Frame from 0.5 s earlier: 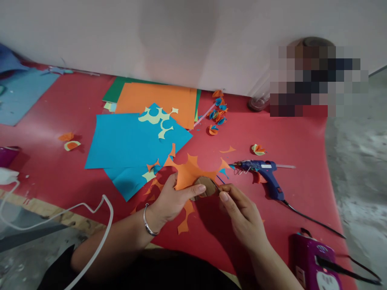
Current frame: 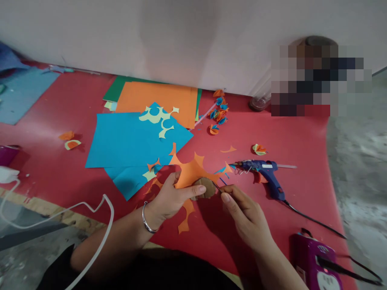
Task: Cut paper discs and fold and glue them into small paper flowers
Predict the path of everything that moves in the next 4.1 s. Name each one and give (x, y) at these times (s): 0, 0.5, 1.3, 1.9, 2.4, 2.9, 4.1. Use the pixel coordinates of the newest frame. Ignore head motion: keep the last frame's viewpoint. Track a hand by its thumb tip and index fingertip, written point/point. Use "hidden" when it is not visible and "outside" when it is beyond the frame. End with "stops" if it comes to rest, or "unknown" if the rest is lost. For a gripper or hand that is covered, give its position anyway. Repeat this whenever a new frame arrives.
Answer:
scalloped orange paper scrap: (192, 172) (193, 172) (200, 173) (203, 174) (206, 177) (207, 181) (202, 174)
larger cardboard disc: (204, 188) (205, 189) (204, 191) (204, 191) (202, 194) (202, 195) (203, 189)
left hand: (213, 188)/(203, 186) (209, 188)/(201, 183) (207, 192)/(196, 169) (209, 195)/(204, 162) (206, 197)/(204, 161) (206, 201)/(210, 167) (210, 195)/(202, 167)
right hand: (221, 190)/(216, 202) (220, 190)/(216, 203) (220, 191)/(218, 203) (219, 192)/(219, 204) (218, 193)/(221, 207) (218, 195)/(221, 209) (209, 190)/(212, 199)

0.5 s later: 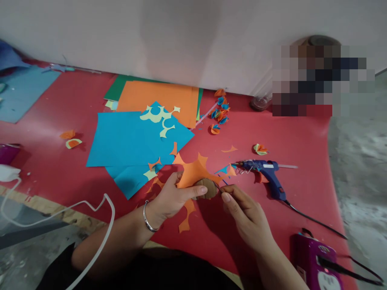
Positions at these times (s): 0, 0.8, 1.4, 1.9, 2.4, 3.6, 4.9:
scalloped orange paper scrap: (194, 172) (200, 172) (204, 173) (207, 177) (208, 181) (203, 173) (199, 159)
larger cardboard disc: (206, 188) (205, 190) (204, 191) (203, 193) (203, 195) (204, 189) (194, 177)
left hand: (211, 187)/(202, 182) (208, 191)/(197, 169) (210, 194)/(205, 161) (207, 196)/(205, 161) (207, 200)/(211, 167) (211, 195)/(203, 166) (202, 171)/(184, 184)
right hand: (221, 190)/(217, 202) (221, 190)/(219, 203) (220, 191)/(220, 204) (219, 192)/(221, 206) (219, 195)/(222, 208) (210, 190)/(212, 198) (218, 186)/(210, 200)

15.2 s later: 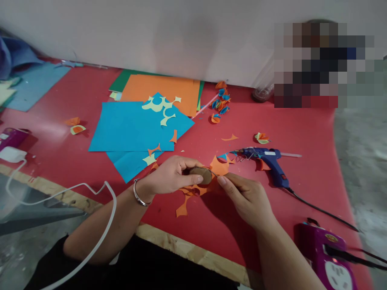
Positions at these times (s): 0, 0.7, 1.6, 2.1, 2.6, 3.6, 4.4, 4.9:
scalloped orange paper scrap: (218, 168) (216, 169) (213, 170) (210, 171) (209, 172) (211, 185) stops
larger cardboard disc: (201, 176) (198, 180) (197, 181) (196, 183) (196, 184) hidden (184, 149) (184, 149)
small black thread snips: (217, 177) (214, 180) (212, 180) (211, 182) (210, 182) (224, 166) (225, 166) (231, 170)
left hand: (208, 181)/(202, 182) (201, 185)/(197, 188) (195, 186)/(195, 188) (194, 188)/(195, 190) (193, 189)/(186, 188) unknown
right hand: (218, 175)/(228, 195) (213, 178)/(225, 198) (214, 179)/(225, 199) (212, 180)/(222, 199) (211, 180)/(220, 199) (222, 165)/(220, 180) (221, 164)/(221, 180) (218, 165)/(226, 179)

